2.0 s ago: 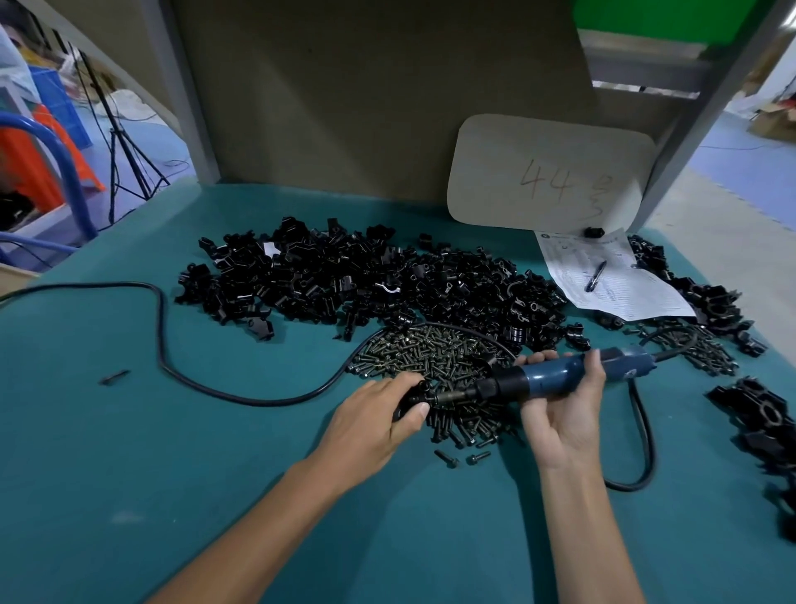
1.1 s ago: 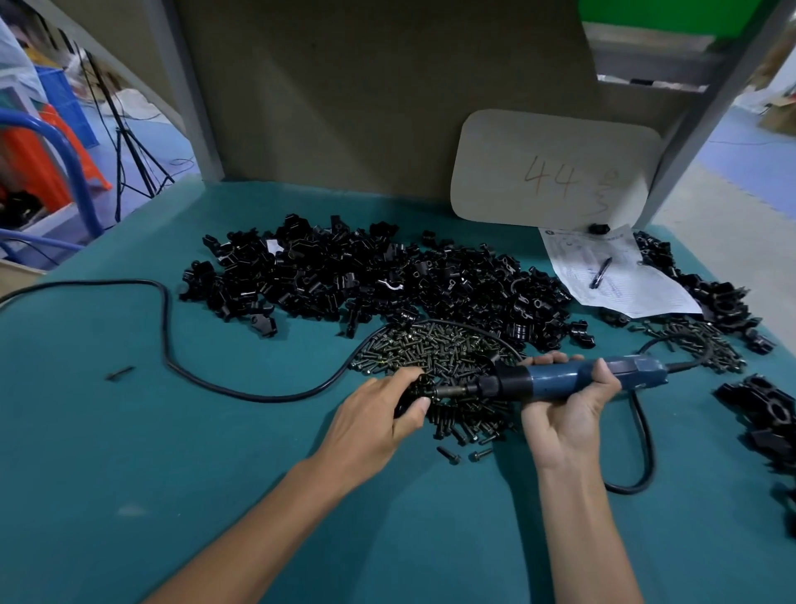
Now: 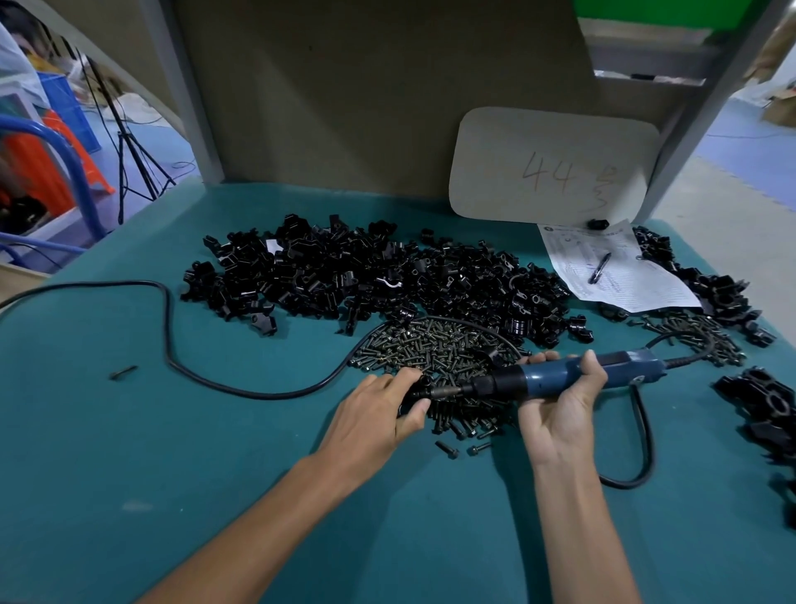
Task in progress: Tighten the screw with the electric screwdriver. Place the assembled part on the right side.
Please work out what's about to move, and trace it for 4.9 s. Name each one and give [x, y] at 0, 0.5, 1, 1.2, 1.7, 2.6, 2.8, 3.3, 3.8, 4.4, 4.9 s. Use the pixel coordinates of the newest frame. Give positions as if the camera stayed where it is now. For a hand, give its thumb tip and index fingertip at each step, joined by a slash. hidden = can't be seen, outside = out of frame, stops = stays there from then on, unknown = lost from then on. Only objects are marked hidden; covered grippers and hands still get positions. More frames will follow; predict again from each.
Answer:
blue corded electric screwdriver: [547, 377] [545, 380] [544, 380] [545, 379] [597, 411] [579, 423] stops
black plastic clamp assembly: [413, 395] [414, 397] [415, 397] [415, 397] [377, 368] [383, 379] [387, 381] [395, 388] [398, 390] [410, 396] [410, 399]
dark metal screw: [445, 450] [445, 450] [445, 450] [445, 450] [445, 450] [445, 370] [431, 358] [414, 366] [415, 371] [423, 380] [427, 390]
left hand: [426, 398]/[419, 378] [427, 399]/[416, 386] [426, 401]/[413, 394] [427, 399]/[415, 393] [370, 347]/[387, 337] [406, 373]/[391, 389] [405, 376]/[401, 382] [410, 386]/[405, 390] [413, 387]/[414, 373] [420, 405]/[418, 382] [424, 408]/[405, 403]
right hand: [584, 346]/[571, 358] [579, 348]/[567, 358] [580, 345]/[568, 352] [586, 344]/[565, 350] [556, 378]/[589, 389] [444, 373]/[438, 371] [433, 357]/[428, 350] [419, 360]/[414, 356] [420, 365]/[412, 363] [426, 380]/[447, 411] [429, 384]/[439, 412]

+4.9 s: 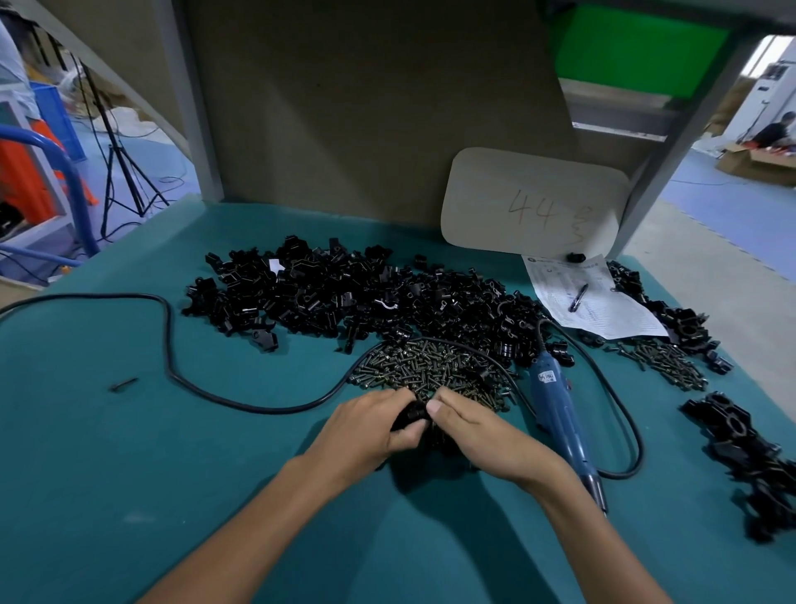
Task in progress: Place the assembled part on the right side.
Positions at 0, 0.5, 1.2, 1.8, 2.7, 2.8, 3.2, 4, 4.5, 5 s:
blue corded electric screwdriver: [567, 438] [567, 438] [540, 402] [523, 393] [519, 394] [518, 394] [518, 397] [516, 396] [517, 397] [570, 446]
black plastic clamp assembly: [409, 415] [400, 412] [398, 421] [399, 425] [399, 424] [399, 424] [398, 422] [397, 422] [397, 422] [391, 397]
dark metal screw: [427, 406] [419, 410] [419, 426] [416, 423] hidden hidden hidden hidden hidden hidden
left hand: [423, 423]/[404, 419] [414, 417]/[402, 408] [415, 424]/[395, 417] [413, 430]/[390, 426] [422, 432]/[386, 423] [422, 434]/[386, 424] [422, 432]/[386, 425] [422, 430]/[386, 425] [421, 429]/[387, 425] [415, 395]/[390, 403]
right hand: [428, 400]/[439, 427] [480, 385]/[489, 391] [566, 358]/[557, 372] [553, 360]/[542, 370] [548, 361]/[535, 368] [548, 362]/[535, 370] [551, 363]/[534, 371] [550, 364]/[531, 369] [551, 362]/[530, 368] [547, 394]/[556, 414]

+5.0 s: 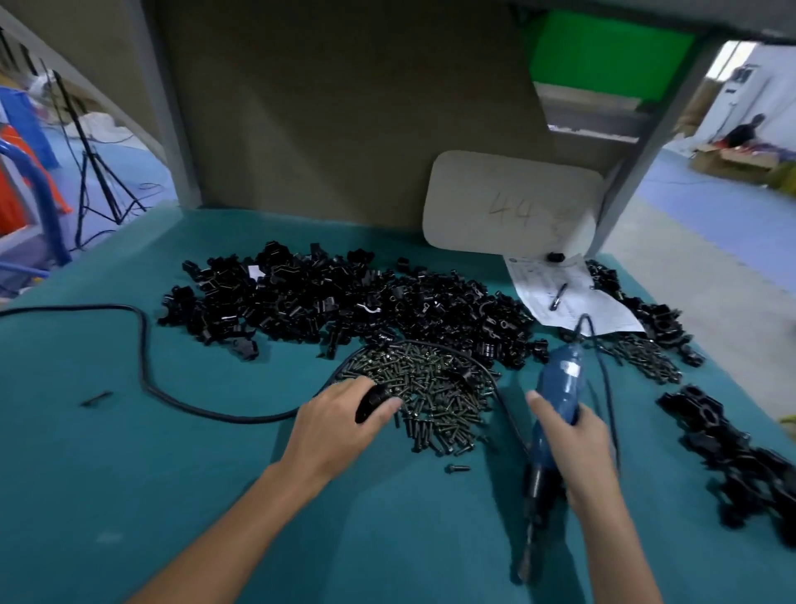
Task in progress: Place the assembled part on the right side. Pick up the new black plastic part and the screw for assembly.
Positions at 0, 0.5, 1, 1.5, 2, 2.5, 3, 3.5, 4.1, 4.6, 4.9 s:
blue corded electric screwdriver: [550, 442] [529, 449] stops
black plastic clamp assembly: [373, 401] [507, 403] [766, 454] hidden hidden hidden hidden hidden hidden hidden hidden
black plastic clamp half: hidden hidden hidden hidden [344, 332] [350, 338] [367, 377] [378, 393] [404, 374] stops
black plastic clamp half: hidden hidden hidden hidden [490, 320] [458, 349] [421, 388] [404, 384] [416, 369] stops
left hand: [396, 398]/[372, 407] [496, 424]/[503, 379] [371, 367]/[374, 359] [300, 339]/[291, 313] [358, 344]/[347, 320] [349, 336]/[364, 315] [386, 387]/[390, 366] [407, 399]/[402, 372] [417, 385]/[420, 343] [426, 381]/[430, 339] [427, 384]/[433, 352]
right hand: [527, 392]/[537, 412] [499, 408]/[503, 384] [759, 448]/[779, 440] [532, 351]/[526, 338] [499, 330]/[486, 318] [454, 360]/[454, 324] [414, 398]/[420, 368] [409, 407]/[399, 368] [424, 371]/[415, 361] [433, 371]/[424, 360] [430, 371]/[422, 362]

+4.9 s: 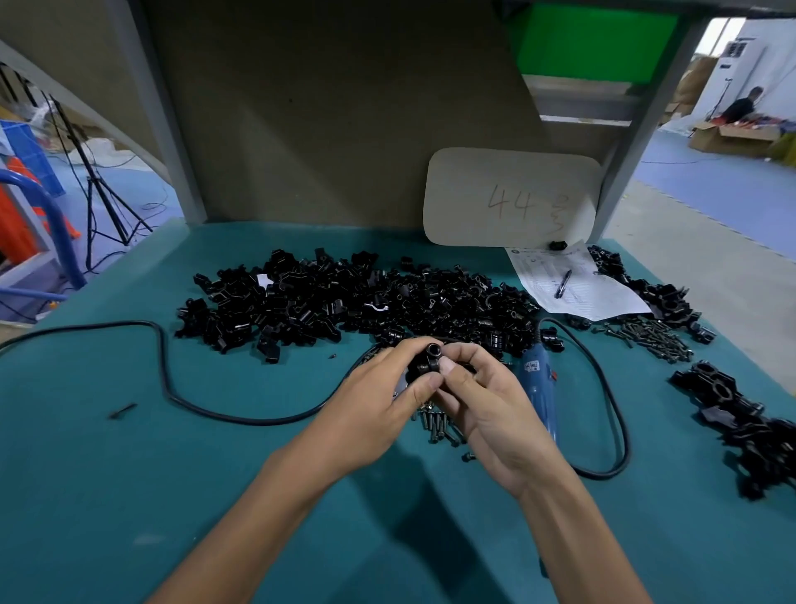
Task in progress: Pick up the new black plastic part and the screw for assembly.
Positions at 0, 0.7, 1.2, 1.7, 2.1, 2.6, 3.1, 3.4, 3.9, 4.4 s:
blue corded electric screwdriver: [545, 428] [545, 428] [545, 428] [545, 428] [545, 428] [545, 428] [545, 428] [545, 428] [542, 438] [516, 382]
black plastic clamp half: [420, 366] [419, 371] [418, 375] [387, 393] [390, 403] stops
black plastic clamp half: [432, 359] [430, 363] [431, 367] [393, 388] [397, 398] stops
dark metal screw: [469, 457] [469, 457] [469, 457] [461, 446] [439, 403] [414, 396] [410, 401] [409, 405] stops
left hand: [438, 373]/[443, 343] [438, 378]/[442, 355] [440, 381]/[445, 357] [402, 398]/[397, 372] [405, 409]/[402, 386] stops
right hand: [441, 361]/[432, 354] [440, 366]/[436, 364] [440, 369]/[437, 365] [457, 447]/[458, 436] [444, 408]/[441, 396] [418, 397]/[417, 387] [411, 392]/[411, 409] [410, 396]/[414, 419] [513, 410]/[562, 374] [550, 362]/[527, 364]

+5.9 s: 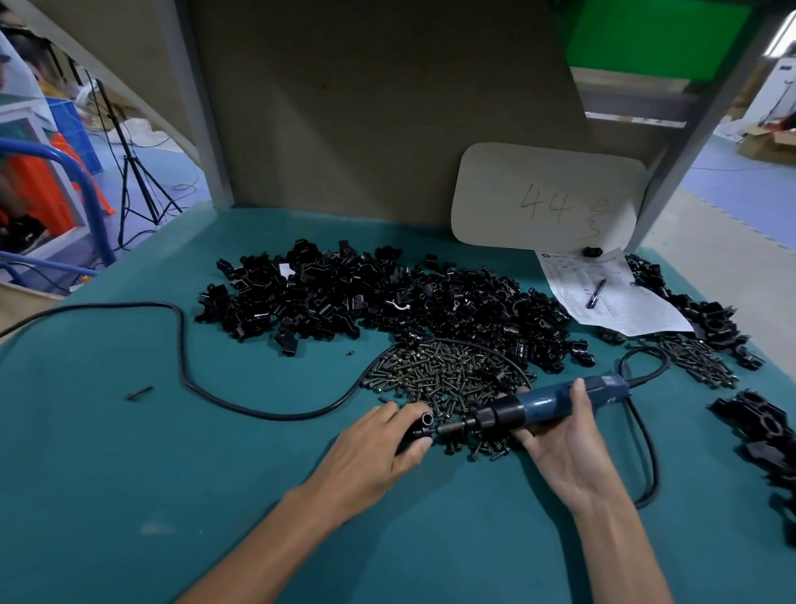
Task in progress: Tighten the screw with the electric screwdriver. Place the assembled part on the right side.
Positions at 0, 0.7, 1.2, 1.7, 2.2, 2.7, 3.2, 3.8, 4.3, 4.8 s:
blue corded electric screwdriver: [536, 407] [537, 407] [536, 408] [537, 408] [539, 405] [614, 425] [590, 442] stops
black plastic clamp half: [417, 428] [417, 426] [417, 427] [419, 427] [417, 423] [381, 396] [378, 399] [382, 410] [393, 414] [395, 421]
black plastic clamp half: [425, 425] [424, 422] [425, 423] [426, 423] [423, 419] [388, 396] [385, 394] [389, 403] [400, 409] [403, 415]
dark metal screw: hidden hidden hidden hidden hidden hidden hidden [435, 398] [412, 396] [411, 406]
left hand: [432, 434]/[431, 410] [428, 431]/[428, 408] [428, 431]/[429, 408] [429, 432]/[427, 406] [429, 430]/[423, 414] [377, 375]/[391, 365] [396, 392]/[378, 425] [402, 403]/[404, 399] [408, 414]/[408, 385] [411, 420]/[413, 405]
right hand: [574, 377]/[537, 378] [573, 381]/[538, 379] [574, 382]/[536, 381] [575, 382]/[536, 380] [587, 382]/[543, 377] [579, 395]/[613, 386] [436, 416]/[435, 394] [440, 395]/[438, 394] [420, 392]/[411, 390] [416, 401]/[414, 409]

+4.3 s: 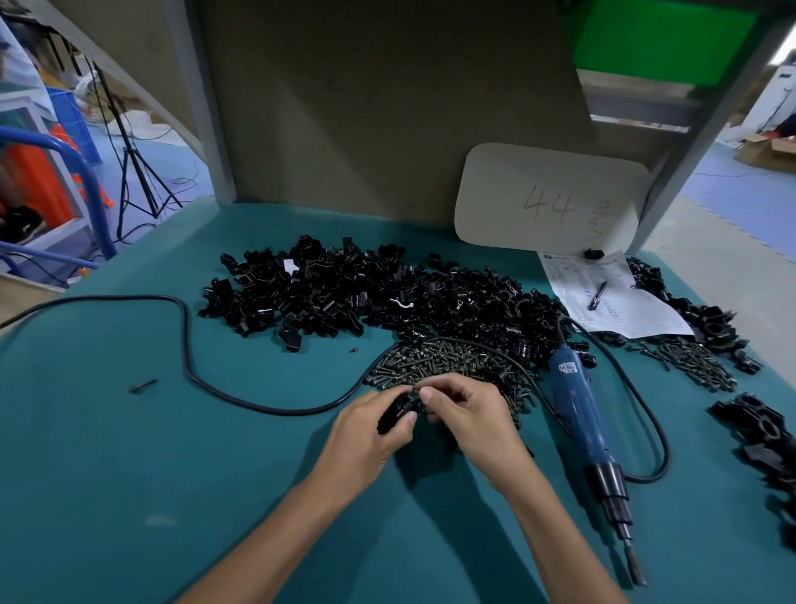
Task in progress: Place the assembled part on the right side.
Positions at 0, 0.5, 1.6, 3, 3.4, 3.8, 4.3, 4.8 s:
blue corded electric screwdriver: [593, 442] [593, 442] [548, 397] [540, 408] [540, 409] [539, 409] [537, 410] [532, 395]
black plastic clamp half: [397, 411] [399, 418] [412, 435] [414, 442] stops
black plastic clamp half: [404, 406] [407, 413] [420, 431] [422, 438] [421, 439] [422, 439] [422, 441] [419, 445]
dark metal screw: [417, 394] [416, 404] [433, 428] hidden hidden hidden hidden hidden
left hand: [413, 411]/[413, 383] [415, 417]/[417, 403] [432, 439]/[420, 421] [428, 448]/[414, 437] [429, 448]/[412, 441] [428, 448]/[411, 442] [430, 452]/[410, 445] [421, 414]/[392, 448]
right hand: [425, 390]/[416, 388] [421, 399]/[419, 407] [569, 381]/[551, 379] [567, 382]/[547, 385] [568, 383]/[546, 384] [566, 383]/[542, 385] [568, 384]/[539, 386] [572, 371]/[539, 375]

